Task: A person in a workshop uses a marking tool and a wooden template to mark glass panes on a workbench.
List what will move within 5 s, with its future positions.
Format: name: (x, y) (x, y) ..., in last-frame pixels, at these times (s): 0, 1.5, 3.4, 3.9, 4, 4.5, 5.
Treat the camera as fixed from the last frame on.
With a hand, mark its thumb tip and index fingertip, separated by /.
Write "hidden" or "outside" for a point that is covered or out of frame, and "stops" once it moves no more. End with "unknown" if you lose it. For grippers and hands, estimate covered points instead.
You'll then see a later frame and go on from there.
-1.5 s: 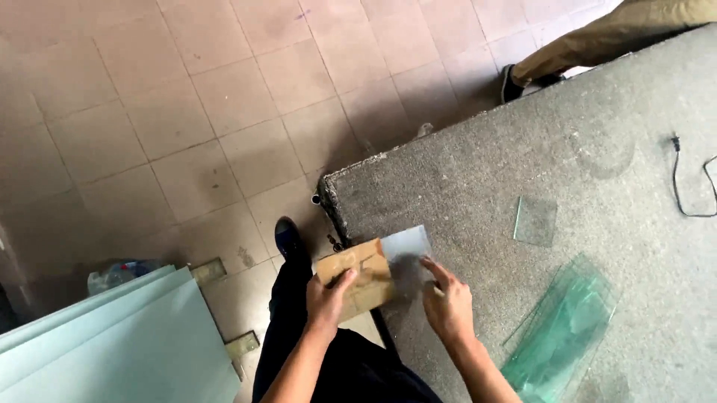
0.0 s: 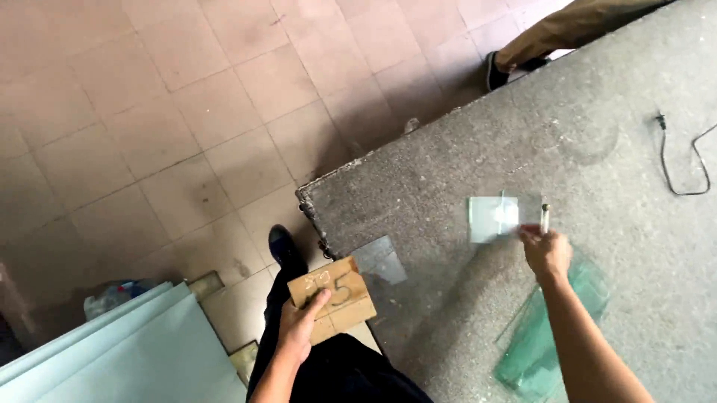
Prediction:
wooden template marked 5: (333, 299) (320, 288) (280, 309) (323, 314) (340, 312) (357, 304) (343, 296)
pen-shaped glass cutter: (544, 222) (499, 314) (497, 320) (441, 274) (450, 261) (447, 221) (483, 239)
small square glass pane: (379, 263) (447, 270) hidden (451, 231) (451, 231) (435, 224) (466, 229)
rectangular glass strip: hidden hidden (445, 303) (393, 261) (395, 257) (395, 253) (414, 273)
left hand: (329, 293)/(329, 288) (300, 271)/(304, 261) (251, 313)/(248, 305) (302, 309)/(304, 301) (321, 304)/(320, 296) (344, 300)/(338, 289) (340, 289)/(333, 280)
right hand: (515, 231)/(517, 228) (474, 293)/(457, 292) (473, 305)/(472, 301) (433, 282)/(432, 283) (443, 272)/(446, 267) (438, 238)/(458, 222) (472, 231)/(459, 222)

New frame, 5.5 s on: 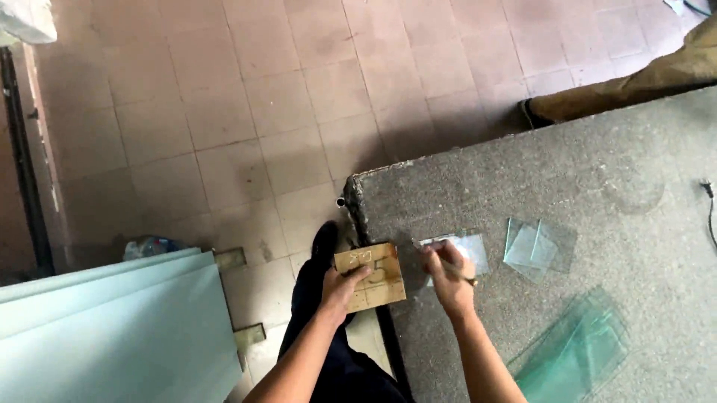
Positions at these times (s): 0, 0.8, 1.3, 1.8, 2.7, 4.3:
wooden template marked 5: (370, 276) (371, 274) (362, 322) (368, 292) (376, 280) (352, 298)
pen-shaped glass cutter: (450, 268) (436, 346) (419, 332) (559, 303) (456, 276) (438, 330)
left hand: (377, 265)/(363, 261) (371, 269)/(368, 264) (362, 314)/(362, 301) (366, 286)/(365, 279) (387, 269)/(372, 265) (352, 294)/(352, 290)
right hand: (424, 250)/(420, 254) (421, 315)/(418, 326) (401, 329)/(395, 333) (530, 303)/(545, 300) (451, 261)/(432, 267) (428, 336)/(413, 336)

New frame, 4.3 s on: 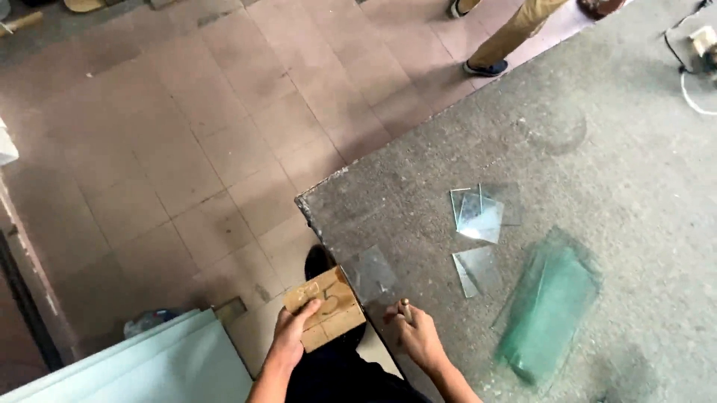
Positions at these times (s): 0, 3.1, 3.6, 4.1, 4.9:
wooden template marked 5: (324, 308) hidden hidden (297, 310) (340, 280)
pen-shaped glass cutter: (406, 313) (591, 330) (626, 375) (419, 267) (436, 256)
rectangular glass strip: hidden (559, 302) (577, 336) (397, 241) (394, 242)
right hand: (398, 321)/(385, 325) (569, 324)/(593, 335) (595, 368)/(583, 362) (398, 269)/(395, 268) (418, 240)/(402, 250)

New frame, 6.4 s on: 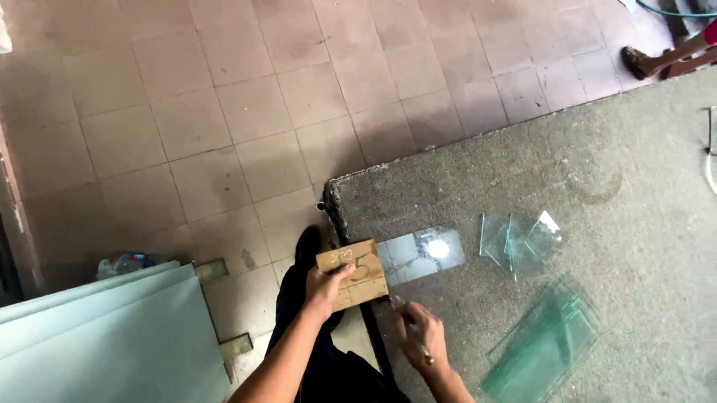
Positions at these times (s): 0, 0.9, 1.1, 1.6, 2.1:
wooden template marked 5: (352, 274) (341, 285) (339, 280) (358, 276) (358, 273)
pen-shaped glass cutter: (414, 335) (538, 284) (563, 264) (425, 254) (460, 252)
small square glass pane: hidden (519, 253) (532, 247) (521, 248) (521, 248)
left hand: (355, 269)/(350, 262) (343, 279)/(341, 271) (340, 275)/(337, 267) (361, 271)/(358, 265) (361, 265)/(355, 259)
right hand: (403, 313)/(399, 319) (517, 270)/(510, 266) (533, 259)/(537, 261) (411, 265)/(431, 254) (451, 239)/(435, 243)

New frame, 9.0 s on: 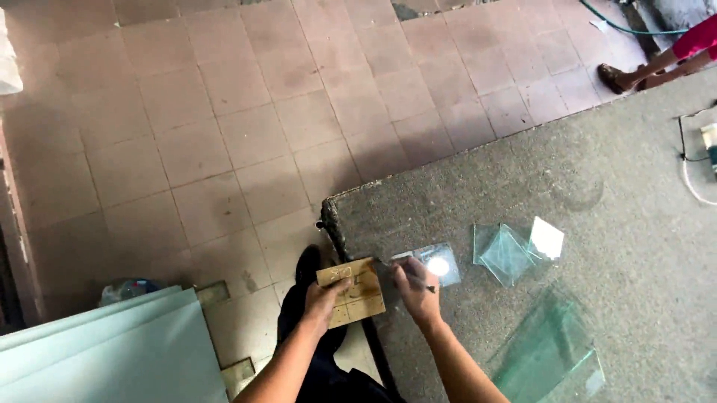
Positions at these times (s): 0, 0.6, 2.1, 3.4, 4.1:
pen-shaped glass cutter: (410, 276) (395, 286) hidden (423, 275) (414, 322)
right hand: (393, 265)/(391, 270) (383, 274)/(382, 279) (515, 274)/(515, 273) (411, 260)/(400, 263) (402, 307)/(401, 316)

